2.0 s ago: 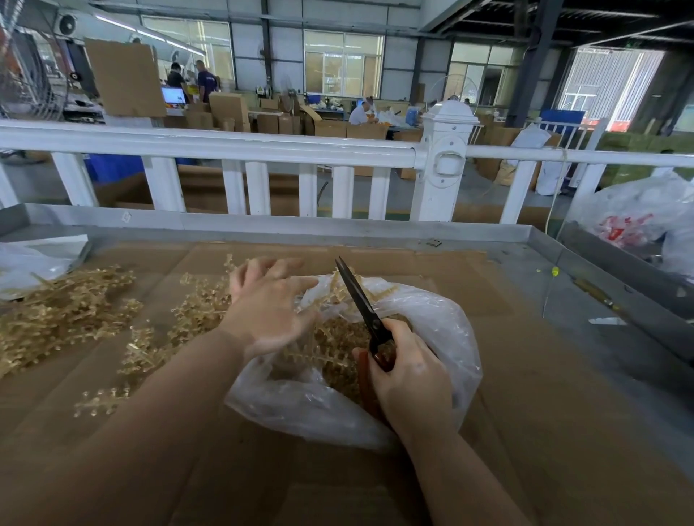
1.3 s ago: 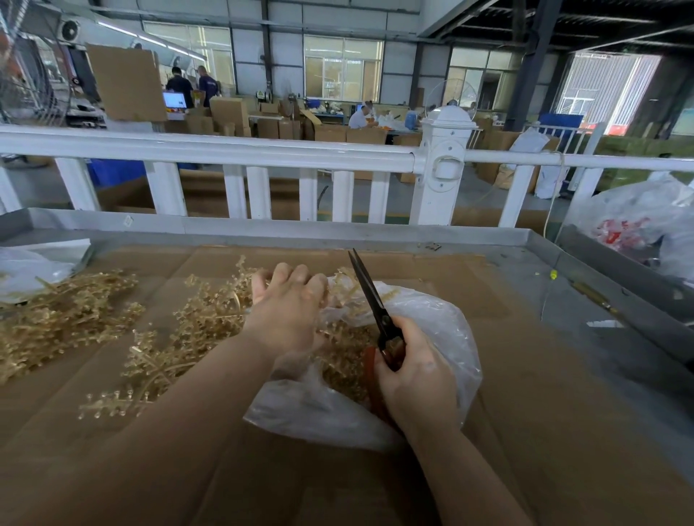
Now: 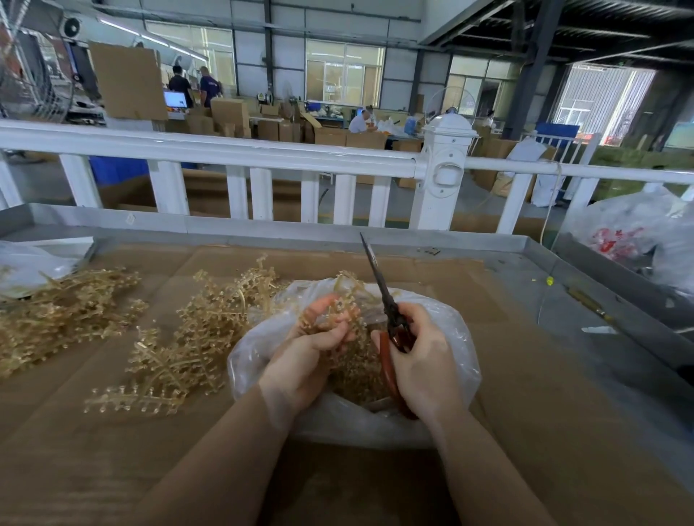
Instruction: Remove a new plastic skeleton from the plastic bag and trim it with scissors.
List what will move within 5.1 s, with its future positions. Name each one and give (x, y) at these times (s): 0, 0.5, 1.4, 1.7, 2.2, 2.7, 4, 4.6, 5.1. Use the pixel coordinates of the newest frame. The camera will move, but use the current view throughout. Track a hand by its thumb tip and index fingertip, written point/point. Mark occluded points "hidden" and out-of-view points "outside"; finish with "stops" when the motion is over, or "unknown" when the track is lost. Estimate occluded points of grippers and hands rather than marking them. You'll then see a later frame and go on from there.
red-handled scissors: (396, 325) (397, 321) (403, 312) (396, 312) (393, 315) (386, 336) (381, 351) stops
golden plastic skeleton: (338, 309) (356, 312) (352, 330) (348, 320) (344, 329) (319, 322) stops
left hand: (350, 332)/(349, 297) (354, 321)/(362, 299) (375, 335)/(368, 322) (357, 318)/(351, 310) (373, 333)/(363, 328) (338, 317)/(336, 315) (343, 327)/(336, 322) (342, 327)/(342, 324) (343, 328)/(345, 323)
right hand: (374, 330)/(382, 305) (372, 327)/(380, 302) (377, 314)/(391, 294) (371, 315)/(384, 296) (366, 322)/(375, 302) (359, 337)/(373, 325) (353, 366)/(371, 347) stops

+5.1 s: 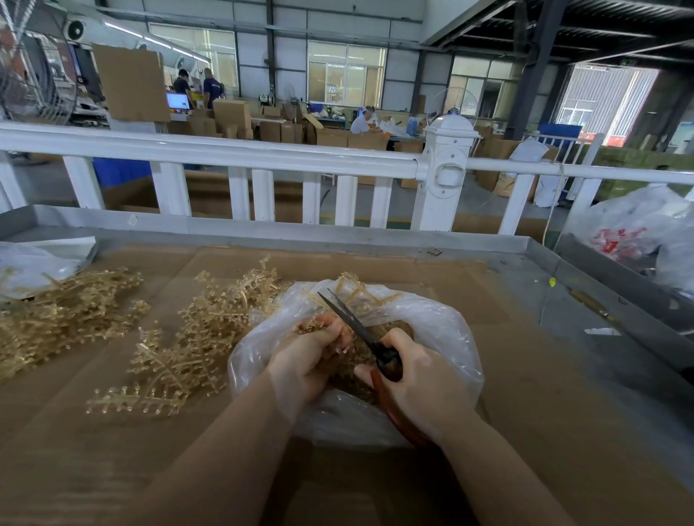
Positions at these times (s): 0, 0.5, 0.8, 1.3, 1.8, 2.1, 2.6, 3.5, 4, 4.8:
left hand: (345, 329)/(346, 324) (341, 335)/(344, 330) (343, 335)/(346, 331) (342, 333)/(336, 330) (345, 332)/(343, 327) (345, 334)/(345, 328) (344, 330)/(345, 328) (344, 333)/(341, 339) (350, 339)/(347, 346) (350, 341)/(346, 346)

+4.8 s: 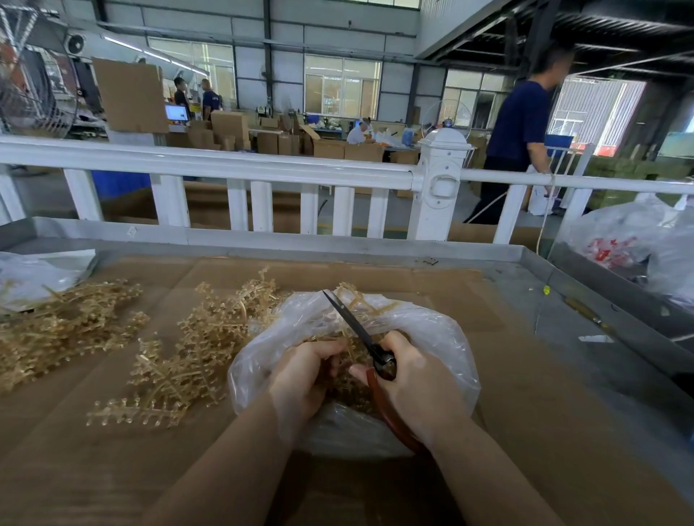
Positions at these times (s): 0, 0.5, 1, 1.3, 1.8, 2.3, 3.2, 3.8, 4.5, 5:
red-handled scissors: (378, 356) (385, 351) (375, 360) (373, 362) (375, 360) (378, 362) (366, 368) stops
golden plastic skeleton: (327, 343) (329, 340) (312, 343) (306, 344) (317, 342) (314, 347) (295, 337) stops
left hand: (350, 349)/(346, 354) (346, 349)/(361, 342) (337, 344)/(335, 330) (336, 345)/(321, 330) (331, 342)/(329, 320) (348, 358)/(339, 331) (322, 339)/(313, 313) (324, 345)/(318, 314) (326, 347)/(321, 320) (327, 348)/(325, 321)
right hand: (348, 364)/(367, 348) (354, 363)/(374, 351) (356, 372)/(367, 350) (357, 380)/(369, 352) (358, 376)/(373, 347) (362, 377)/(374, 351) (344, 396)/(360, 360) (342, 398)/(360, 360) (341, 395)/(358, 358) (341, 391)/(357, 364)

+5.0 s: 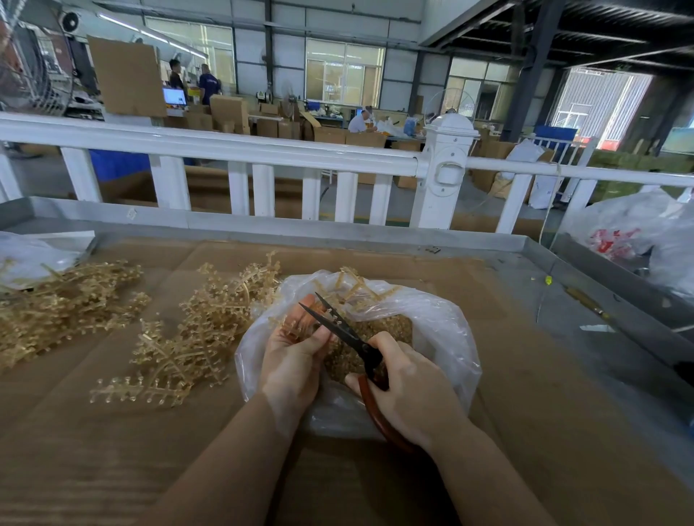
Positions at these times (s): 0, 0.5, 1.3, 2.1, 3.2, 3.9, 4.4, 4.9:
right hand: (344, 373)/(360, 347) (342, 367)/(363, 351) (348, 369)/(365, 338) (349, 368)/(367, 340) (343, 361)/(362, 343) (343, 357)/(359, 337) (345, 367)/(362, 343) (346, 365)/(365, 346)

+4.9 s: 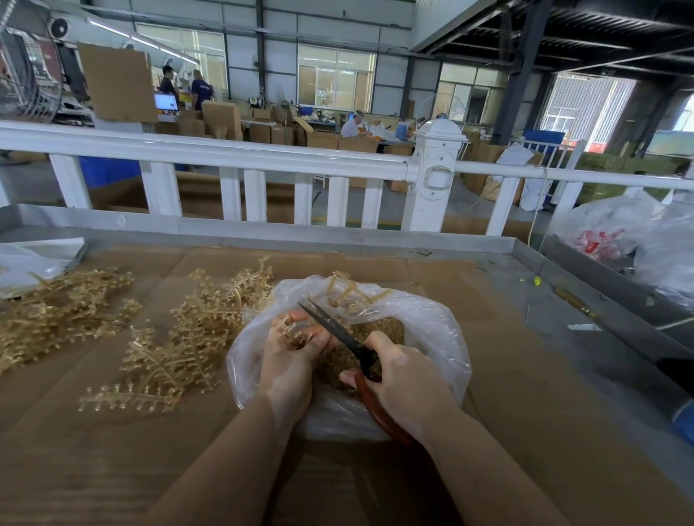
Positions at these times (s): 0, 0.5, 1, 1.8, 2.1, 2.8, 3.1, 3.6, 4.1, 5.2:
golden plastic skeleton: hidden hidden hidden hidden hidden (292, 324) (284, 328) stops
left hand: (329, 335)/(318, 314) (329, 329)/(325, 307) (324, 330)/(316, 310) (324, 330)/(307, 304) (322, 331)/(308, 304) (326, 325)/(327, 312) (319, 323)/(316, 311) (313, 326)/(309, 303) (309, 330)/(310, 312) (314, 331)/(316, 310)
right hand: (339, 368)/(357, 348) (344, 361)/(361, 346) (343, 363)/(364, 344) (345, 366)/(365, 344) (342, 366)/(363, 339) (331, 360)/(350, 341) (335, 361)/(354, 345) (337, 369)/(352, 341) (336, 366)/(351, 336) (336, 362)/(351, 332)

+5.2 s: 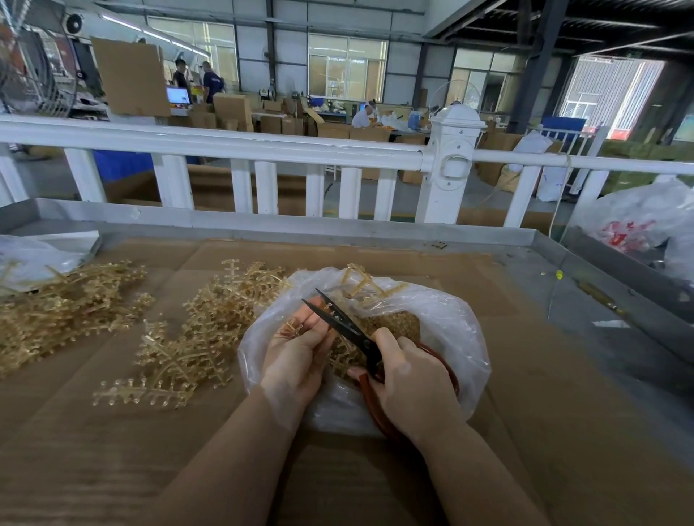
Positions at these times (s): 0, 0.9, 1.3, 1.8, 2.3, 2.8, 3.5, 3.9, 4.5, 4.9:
right hand: (349, 360)/(364, 329) (348, 360)/(363, 331) (347, 363)/(362, 341) (347, 362)/(363, 344) (348, 359)/(363, 341) stops

